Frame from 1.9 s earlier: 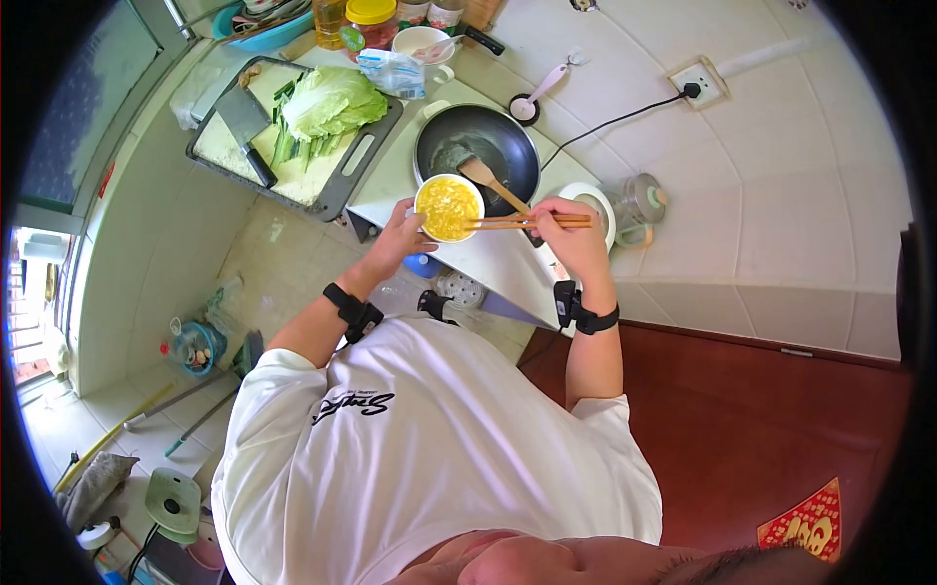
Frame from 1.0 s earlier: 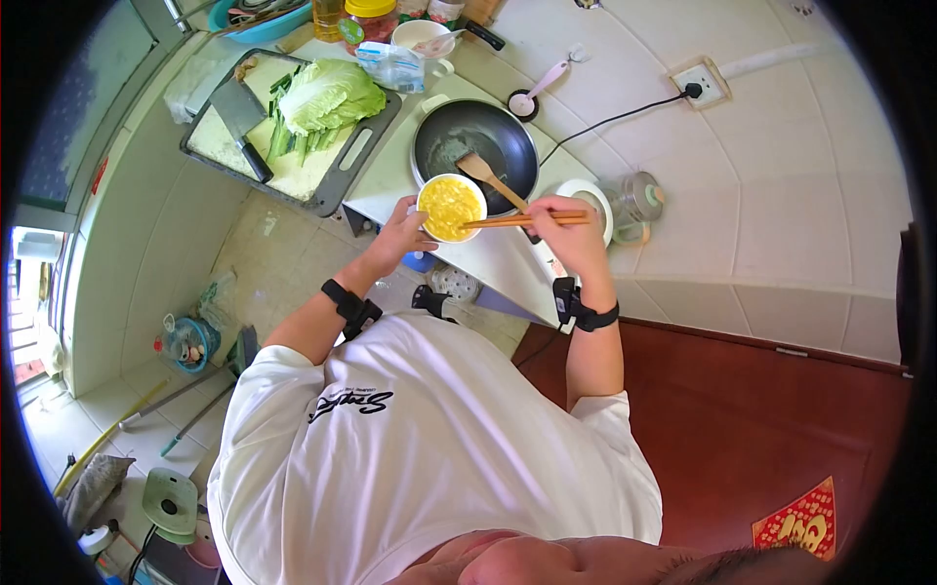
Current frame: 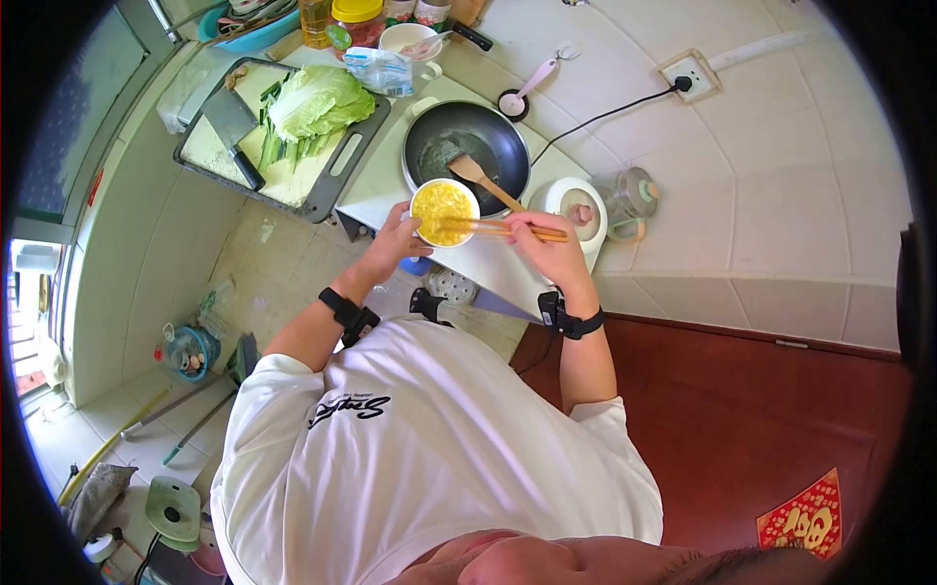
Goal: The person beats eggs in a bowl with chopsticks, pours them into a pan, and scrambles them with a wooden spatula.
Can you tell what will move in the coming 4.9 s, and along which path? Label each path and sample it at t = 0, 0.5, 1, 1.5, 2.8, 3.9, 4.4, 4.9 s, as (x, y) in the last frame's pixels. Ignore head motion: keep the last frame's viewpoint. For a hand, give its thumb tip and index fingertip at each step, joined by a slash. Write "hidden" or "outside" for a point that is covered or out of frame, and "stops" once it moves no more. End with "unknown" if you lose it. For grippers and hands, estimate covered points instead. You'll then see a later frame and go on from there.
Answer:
right hand: (514, 229)/(508, 226) (518, 233)/(509, 229) (509, 235)/(498, 231) (508, 233)/(498, 228) (509, 231)/(498, 226) (503, 235)/(492, 229) (500, 236)/(490, 230) (495, 237)/(484, 232)

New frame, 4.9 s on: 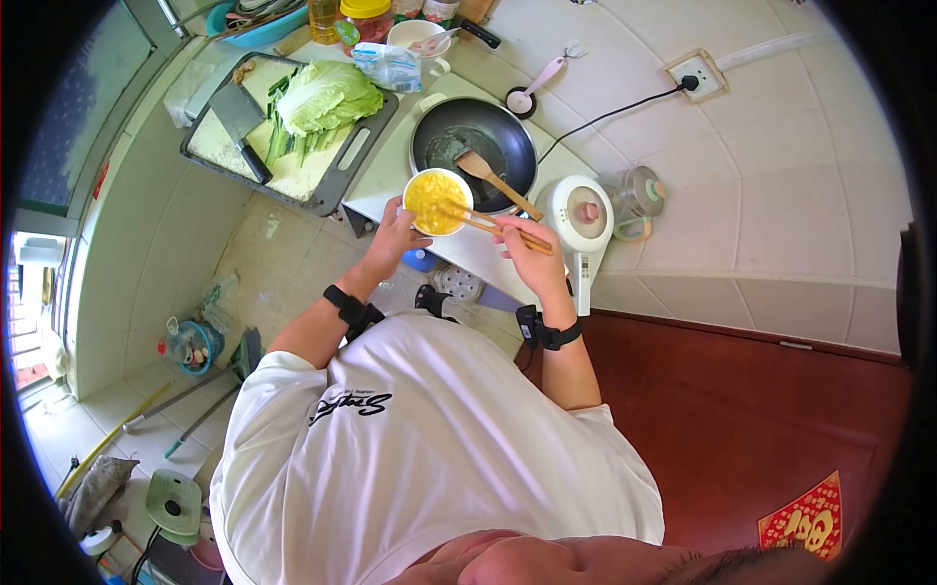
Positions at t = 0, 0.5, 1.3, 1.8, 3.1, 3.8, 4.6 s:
small white bowl of beaten egg: (438, 202) (438, 203) (438, 201) (442, 200) (403, 195) (417, 194) (412, 194)
pair of wooden chopsticks: (496, 227) (499, 230) (522, 230) (536, 228) (571, 235) (558, 262) (559, 260)
wooden spatula: (495, 180) (495, 180) (495, 180) (495, 180) (511, 195) (518, 203) (517, 202)
left hand: (410, 210)/(412, 200) (411, 211)/(413, 201) (411, 210)/(414, 199) (416, 207)/(416, 198) (377, 208)/(382, 198) (391, 206)/(396, 197) (386, 205)/(390, 195)
right hand: (502, 232)/(492, 227) (507, 232)/(496, 228) (551, 232)/(537, 228) (571, 231)/(554, 227) (552, 227)/(551, 227) (546, 251)/(546, 235) (541, 244)/(547, 226)

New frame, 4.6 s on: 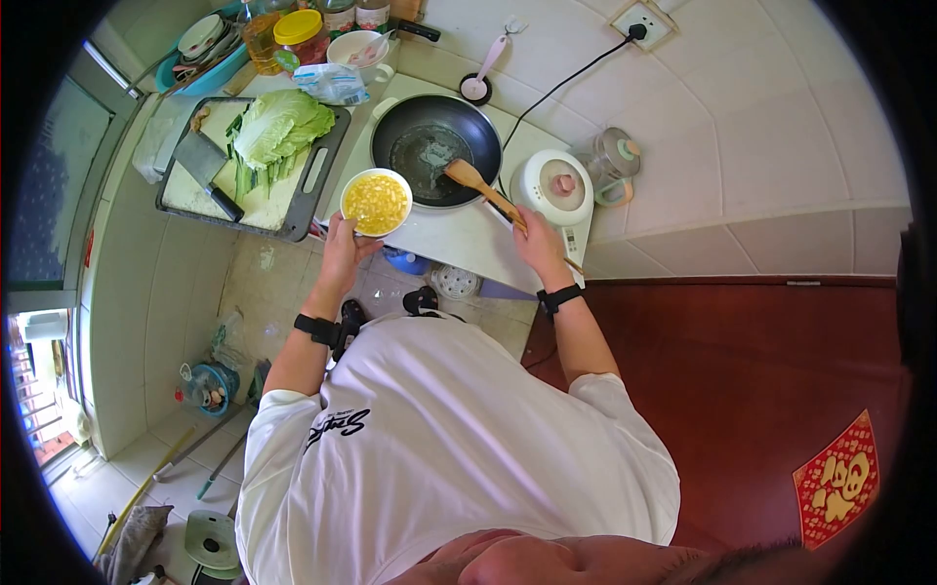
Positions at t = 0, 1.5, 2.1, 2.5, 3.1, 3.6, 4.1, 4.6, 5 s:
small white bowl of beaten egg: (376, 202) (376, 201) (375, 202) (378, 203) (379, 204) (381, 202) (385, 203) (397, 208) (404, 208)
pair of wooden chopsticks: (539, 238) (552, 240) (552, 245) (553, 248) (548, 246) (555, 254) (575, 221) (457, 230) (456, 228)
wooden spatula: (485, 189) (495, 187) (497, 186) (498, 185) (512, 199) stops
left hand: (352, 218)/(357, 207) (352, 219)/(359, 208) (352, 219)/(358, 208) (353, 220)/(360, 210) (355, 219)/(362, 210) (357, 216)/(363, 208) (360, 217)/(363, 206) (370, 218)/(374, 208) (377, 219)/(381, 208)

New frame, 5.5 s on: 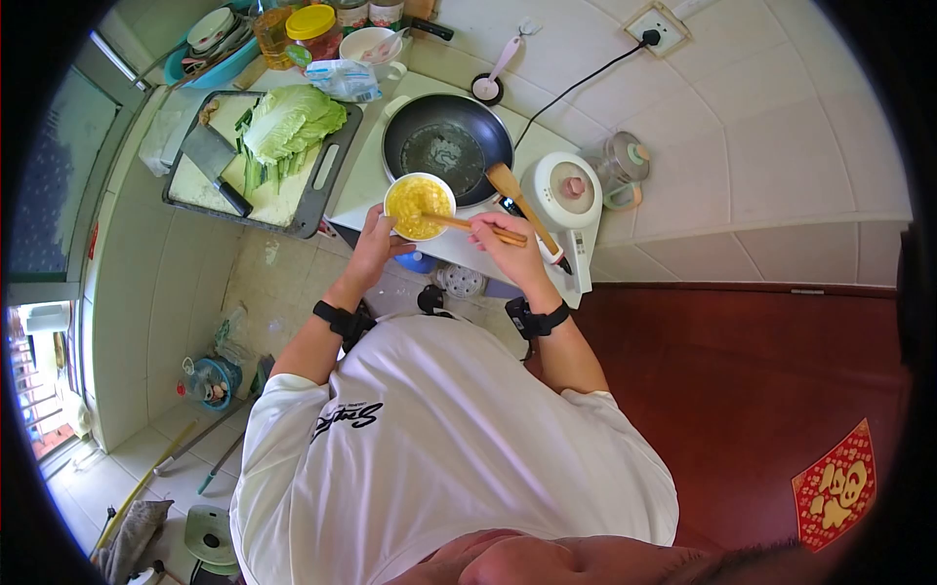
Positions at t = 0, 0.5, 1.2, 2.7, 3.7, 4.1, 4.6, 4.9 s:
right hand: (478, 225)/(471, 225) (479, 226)/(471, 225) (484, 222)/(477, 220) (485, 231)/(477, 232) (483, 236)/(472, 238) (487, 230)/(477, 230) (482, 230)/(472, 230) (473, 242)/(462, 243)

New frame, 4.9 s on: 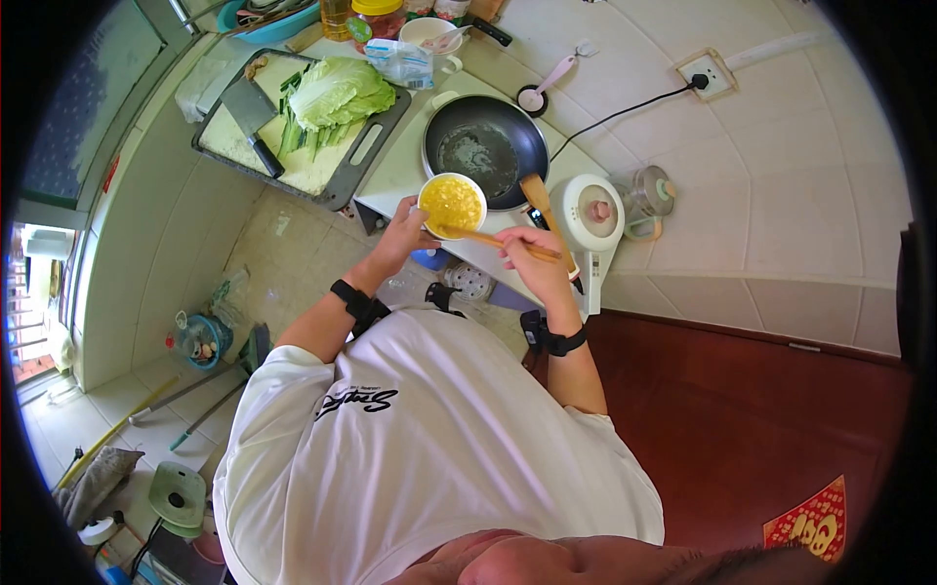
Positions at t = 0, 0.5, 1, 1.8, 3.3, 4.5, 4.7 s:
pair of wooden chopsticks: (502, 243) (502, 244) (504, 234) (500, 239) (494, 237) (509, 229) (508, 223)
right hand: (504, 244)/(493, 244) (508, 239)/(500, 237) (508, 236)/(498, 236) (505, 236)/(498, 234) (497, 233)/(487, 231) (511, 225)/(499, 221) (517, 221)/(505, 217)

